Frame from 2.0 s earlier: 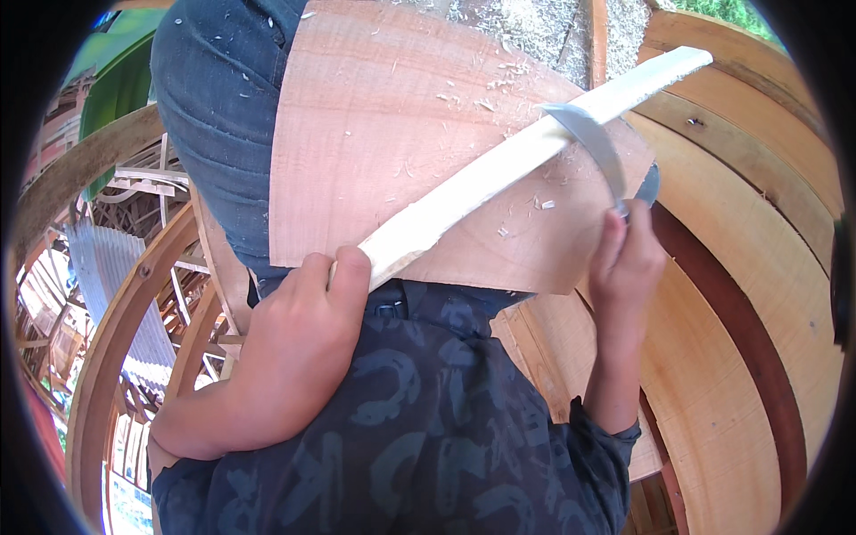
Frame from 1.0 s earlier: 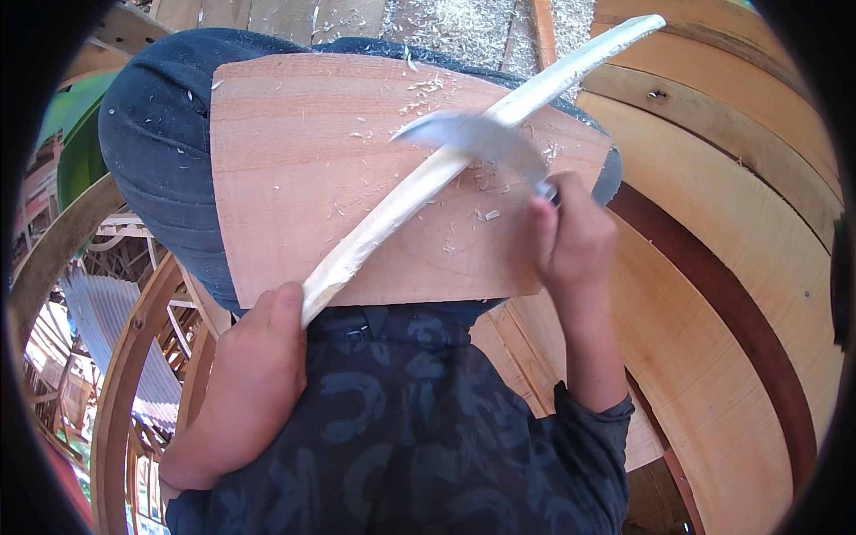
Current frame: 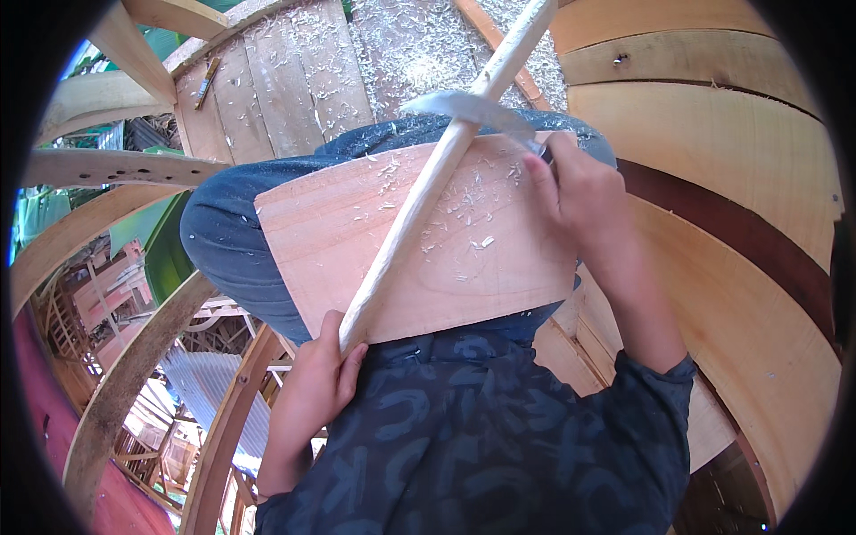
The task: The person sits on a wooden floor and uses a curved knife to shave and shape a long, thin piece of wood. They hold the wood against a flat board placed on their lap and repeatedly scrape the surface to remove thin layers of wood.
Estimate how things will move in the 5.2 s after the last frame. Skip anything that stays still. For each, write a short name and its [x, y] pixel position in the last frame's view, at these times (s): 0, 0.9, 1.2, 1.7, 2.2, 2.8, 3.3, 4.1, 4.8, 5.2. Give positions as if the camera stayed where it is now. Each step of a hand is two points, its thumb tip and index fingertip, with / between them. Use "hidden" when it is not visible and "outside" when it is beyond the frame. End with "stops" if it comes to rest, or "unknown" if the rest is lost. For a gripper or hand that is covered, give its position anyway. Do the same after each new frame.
long pale wooden stick: [439, 167] [429, 157] [426, 158] [431, 154] [427, 147] [430, 154] [437, 150] [436, 155] [442, 160] [446, 163]
curved knife: [498, 118] [481, 111] [458, 150] [521, 76] [519, 48] [471, 114] [554, 40] [544, 36] [556, 29] [545, 63]
left hand: [362, 349]/[346, 333] [358, 343]/[340, 328] [359, 341]/[347, 319] [359, 342]/[350, 314] [359, 336]/[350, 312] [363, 337]/[357, 307] [364, 333]/[358, 306] [363, 336]/[358, 313] unknown
right hand: [517, 164]/[549, 169] [508, 154]/[540, 157] [511, 145]/[538, 148] [531, 123]/[555, 131] [544, 67]/[563, 80] [523, 111]/[547, 118] [569, 72]/[585, 95] [562, 71]/[581, 83] [573, 70]/[577, 74] [573, 104]/[572, 134]

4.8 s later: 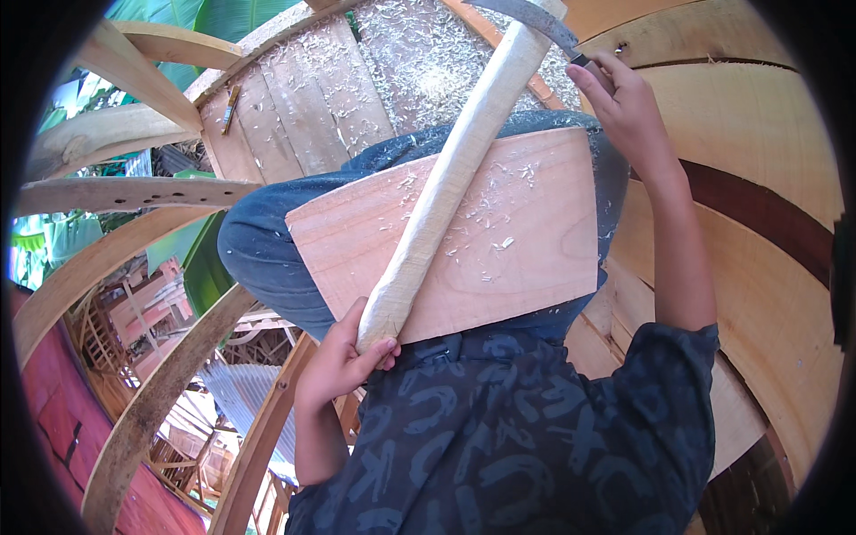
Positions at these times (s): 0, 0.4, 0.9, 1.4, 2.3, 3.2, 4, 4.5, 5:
long pale wooden stick: [462, 168] [466, 170] [465, 171] [469, 171] [472, 175] [329, 159] [233, 184] [237, 144] [286, 129]
curved knife: [551, 29] [545, 64] [581, 31] [550, 70] [576, 47] [627, 149] [638, 136] [663, 153] [622, 132]
flat wooden board: [452, 238] [452, 238] [452, 238] [452, 238] [452, 238] [451, 243] [434, 221] [449, 215] [447, 217]
right hand: [572, 68]/[579, 71] [577, 101]/[581, 131] [585, 71]/[608, 89] [574, 117]/[603, 143] [598, 104]/[610, 111] [601, 193]/[606, 202] [602, 173]/[605, 196] [614, 180]/[614, 203] [595, 172]/[598, 190]

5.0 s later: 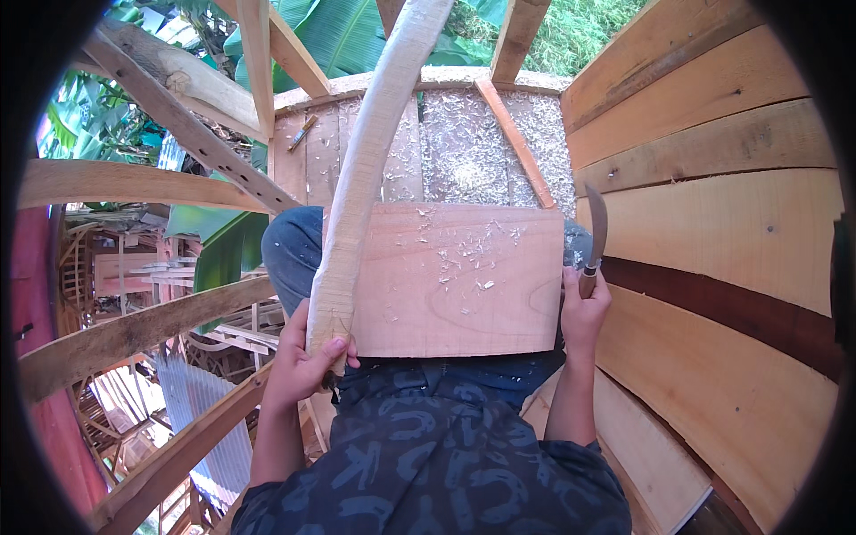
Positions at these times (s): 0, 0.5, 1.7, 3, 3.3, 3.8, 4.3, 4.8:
long pale wooden stick: [364, 167] [414, 158] [460, 225] [486, 261] [485, 256] [440, 217] [405, 188] [348, 178]
curved knife: [598, 237] [528, 187] [565, 161] [596, 184] [584, 190] [650, 234] [650, 217] [614, 184]
flat wooden board: [448, 281] [446, 287] [446, 287] [466, 319] [473, 314] [472, 318] [467, 302] [434, 280]
left hand: [342, 335]/[340, 305] [334, 333]/[333, 308] [344, 353]/[340, 332] [365, 388]/[362, 360] [355, 379]/[352, 356] [358, 372]/[350, 353] [354, 362]/[345, 337] [317, 339]/[308, 313]
right hand: [570, 265]/[571, 280] [534, 243]/[543, 242] [569, 209]/[574, 198] [596, 224]/[592, 227] [586, 225]/[585, 227] [612, 256]/[613, 255] [619, 243]/[616, 242] [587, 209]/[583, 217]

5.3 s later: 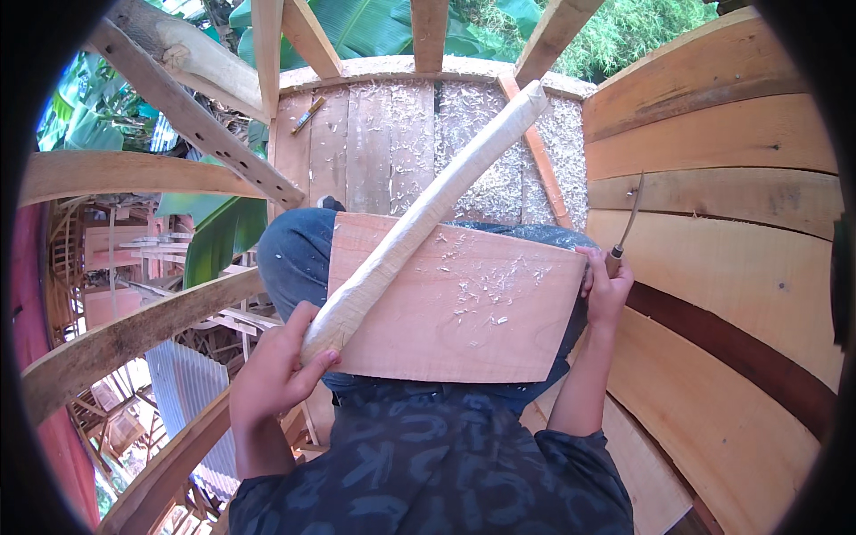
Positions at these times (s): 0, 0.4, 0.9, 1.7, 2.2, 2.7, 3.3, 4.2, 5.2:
long pale wooden stick: [417, 223] [392, 197] [384, 175] [434, 239] [442, 241] stops
curved knife: [630, 225] [639, 196] [625, 167] [536, 175] [518, 202] [534, 184] [531, 201] [541, 192] [631, 196]
left hand: [332, 353]/[323, 326] [329, 344]/[320, 316] [331, 338]/[322, 316] [324, 369]/[314, 343] [326, 366]/[316, 342] [324, 371]/[318, 348] stops
right hand: [594, 241]/[595, 261] [601, 215]/[596, 230] [596, 190]/[589, 206] [549, 214]/[557, 210] [552, 224]/[561, 217] [544, 230]/[556, 220] [558, 238]/[568, 218] [558, 233]/[566, 211] [625, 233]/[630, 227]

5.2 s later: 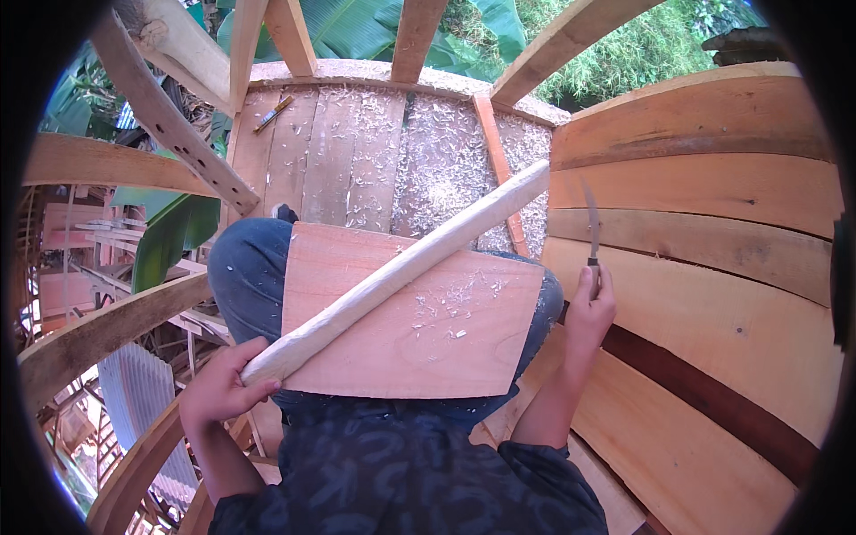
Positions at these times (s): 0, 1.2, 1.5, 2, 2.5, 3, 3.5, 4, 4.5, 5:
long pale wooden stick: [399, 272] [414, 291] [412, 292] [413, 291] [414, 293] [413, 288] [414, 286] [416, 282] stops
curved knife: [594, 231] [456, 316] [486, 294] [445, 313] [489, 286] [485, 280] [508, 261] [517, 249] [522, 230] [536, 226]
left hand: [278, 387]/[273, 366] [284, 397]/[274, 381] [288, 396]/[275, 383] [288, 395]/[277, 381] stops
right hand: [584, 267]/[589, 261] [493, 355]/[500, 332] [499, 341]/[509, 320] [484, 352]/[491, 330] [492, 339]/[502, 319] [485, 337]/[493, 312] [517, 316]/[525, 292] [516, 309]/[527, 284] [519, 289]/[529, 267] [552, 275]/[561, 258]

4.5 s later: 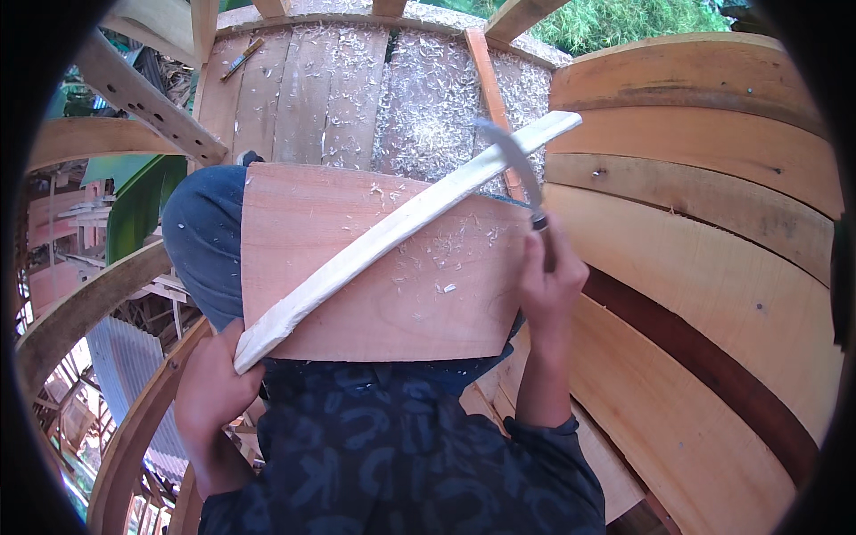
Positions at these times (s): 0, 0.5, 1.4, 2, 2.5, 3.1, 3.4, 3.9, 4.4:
curved knife: [524, 171] [540, 169] [574, 163] [508, 177] [528, 170] [496, 180] [502, 179] [529, 167] [606, 160]
left hand: [256, 362]/[251, 341] [254, 362]/[251, 343] [245, 364]/[255, 334] [241, 361]/[256, 331] [241, 362]/[256, 328] [244, 362]/[257, 327] stops
right hand: [521, 238]/[533, 214] [557, 224]/[567, 206] [550, 225]/[565, 207] [511, 238]/[528, 216] [525, 226]/[543, 208] [507, 232]/[525, 213] [503, 237]/[521, 218] [518, 222]/[538, 208] [564, 209]/[578, 206]

